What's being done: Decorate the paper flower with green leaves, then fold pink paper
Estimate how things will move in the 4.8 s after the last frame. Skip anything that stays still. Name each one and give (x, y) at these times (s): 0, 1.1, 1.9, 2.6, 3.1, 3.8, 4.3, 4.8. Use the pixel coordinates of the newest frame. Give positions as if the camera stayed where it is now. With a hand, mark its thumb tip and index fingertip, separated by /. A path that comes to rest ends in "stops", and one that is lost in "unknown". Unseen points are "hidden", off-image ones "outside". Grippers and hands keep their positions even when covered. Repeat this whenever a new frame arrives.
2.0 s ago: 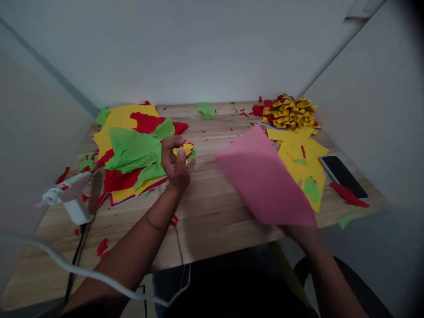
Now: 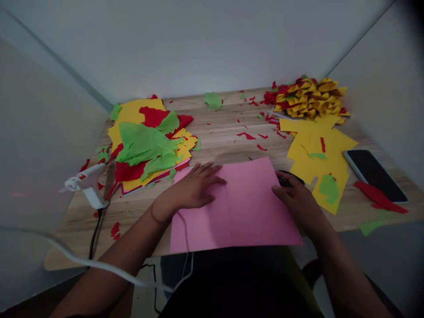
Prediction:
pink paper sheet: (233, 207) (230, 215) (230, 215) (229, 205) (229, 206) (229, 199) (204, 197) (204, 198)
pink paper half sheet: hidden hidden hidden hidden hidden hidden (257, 195) (268, 191)
left hand: (211, 197)/(224, 183) (219, 187)/(221, 170) (221, 190)/(221, 170) (221, 201)/(219, 177) (223, 201)/(219, 177) (225, 211)/(225, 188) (227, 215)/(225, 187) (227, 216)/(226, 187)
right hand: (271, 185)/(272, 175) (266, 182)/(268, 196) (271, 191)/(271, 202) (270, 192)/(272, 206) (272, 198)/(273, 210) (275, 194)/(277, 207) (279, 198)/(282, 211) (291, 200)/(293, 212)

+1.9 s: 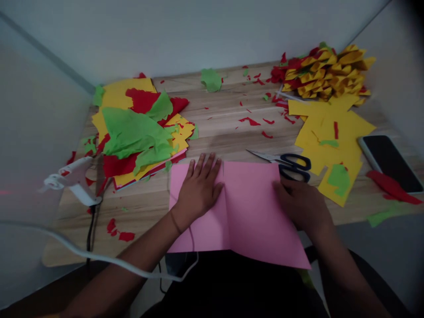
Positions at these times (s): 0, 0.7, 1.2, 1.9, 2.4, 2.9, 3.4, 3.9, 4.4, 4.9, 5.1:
pink paper sheet: (231, 208) (230, 199) (230, 200) (230, 193) (203, 192) (203, 193) (204, 228) (198, 207) (223, 226) (218, 210) (219, 206)
pink paper half sheet: hidden hidden hidden hidden (259, 185) (271, 182) (211, 174) (145, 138) (144, 142) stops
left hand: (221, 183)/(221, 162) (222, 194)/(218, 169) (223, 194)/(219, 169) (226, 205)/(226, 181) (227, 209)/(225, 180) (228, 210)/(227, 180) (185, 160)/(172, 133) (129, 138)/(121, 119) (218, 238)/(219, 209) (212, 212)/(215, 194) (214, 206)/(209, 183)
right hand: (275, 183)/(274, 194) (274, 184)/(275, 197) (276, 191)/(276, 202) (280, 187)/(281, 199) (283, 190)/(285, 203) (297, 193)/(297, 205) (243, 171)/(241, 179) (220, 244)/(208, 219) (249, 240)/(239, 223) (222, 205)/(224, 181) (218, 202)/(219, 175)

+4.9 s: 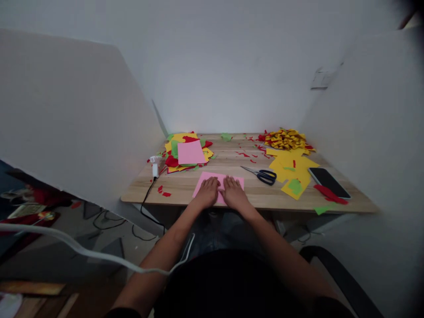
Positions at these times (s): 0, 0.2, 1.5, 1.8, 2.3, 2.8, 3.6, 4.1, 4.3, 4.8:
pink paper sheet: (220, 188) (221, 189) (223, 183) (223, 182) (225, 177) (223, 172) (220, 174) (218, 181) (217, 185) (222, 182)
left hand: (217, 190)/(219, 184) (218, 190)/(217, 179) (213, 184)/(208, 174) (213, 185)/(208, 172) (213, 181)/(202, 163) (210, 173)/(206, 167) (203, 169)/(201, 166) (209, 173)/(207, 172) (211, 176)/(210, 170) (221, 188)/(220, 182)
right hand: (223, 189)/(226, 179) (221, 188)/(224, 177) (233, 182)/(240, 172) (232, 182)/(241, 170) (237, 178)/(242, 161) (240, 166)/(239, 164) (236, 177)/(234, 169) (240, 185)/(237, 185) (235, 192)/(233, 193) (237, 181)/(238, 187)

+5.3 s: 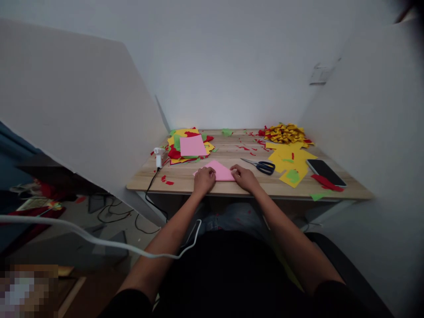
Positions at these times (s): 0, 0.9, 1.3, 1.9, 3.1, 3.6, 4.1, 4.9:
pink paper sheet: (219, 171) (223, 174) (226, 164) (232, 189) (223, 186) (227, 177) (228, 182) (225, 186)
left hand: (213, 173)/(216, 172) (221, 160)/(222, 164) (210, 167)/(201, 152) (219, 170)/(216, 170) (216, 159)/(219, 161) (227, 171)/(223, 161) (227, 172)/(226, 170) (228, 173)/(226, 173)
right hand: (233, 173)/(232, 171) (231, 169)/(233, 169) (237, 172)/(232, 169) (235, 171)/(237, 160) (218, 171)/(219, 167) (229, 163)/(230, 165) (228, 158)/(231, 160) (228, 162)/(227, 161)

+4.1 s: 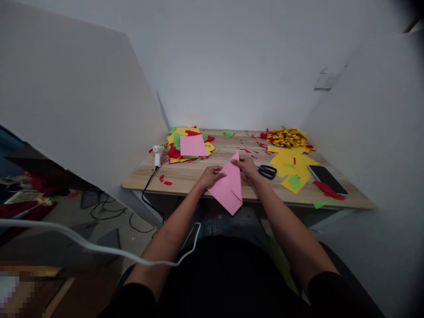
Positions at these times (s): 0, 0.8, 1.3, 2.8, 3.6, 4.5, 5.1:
pink paper sheet: (228, 185) (225, 189) (224, 191) (222, 192) (226, 179) (229, 152) (229, 153)
left hand: (228, 175)/(226, 173) (228, 176)/(227, 176) (227, 178)/(226, 178) (227, 180)/(226, 178) (225, 168)/(223, 169) (222, 149)/(220, 154) (224, 150)/(223, 154)

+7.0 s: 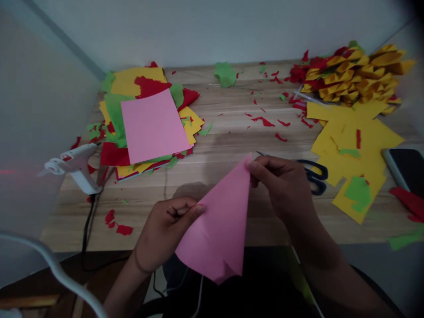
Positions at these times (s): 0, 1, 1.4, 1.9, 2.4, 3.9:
pink paper sheet: (220, 225) (223, 233) (225, 238) (227, 238) (229, 238) (238, 187)
left hand: (206, 208)/(202, 224) (237, 178)/(229, 182) (249, 181)/(236, 190) (248, 175)/(245, 188) (244, 172)/(244, 176) (226, 182)/(221, 195)
right hand: (246, 165)/(250, 180) (226, 199)/(231, 209) (231, 195)/(236, 209) (231, 196)/(244, 211) (232, 195)/(243, 212) (248, 166)/(248, 172)

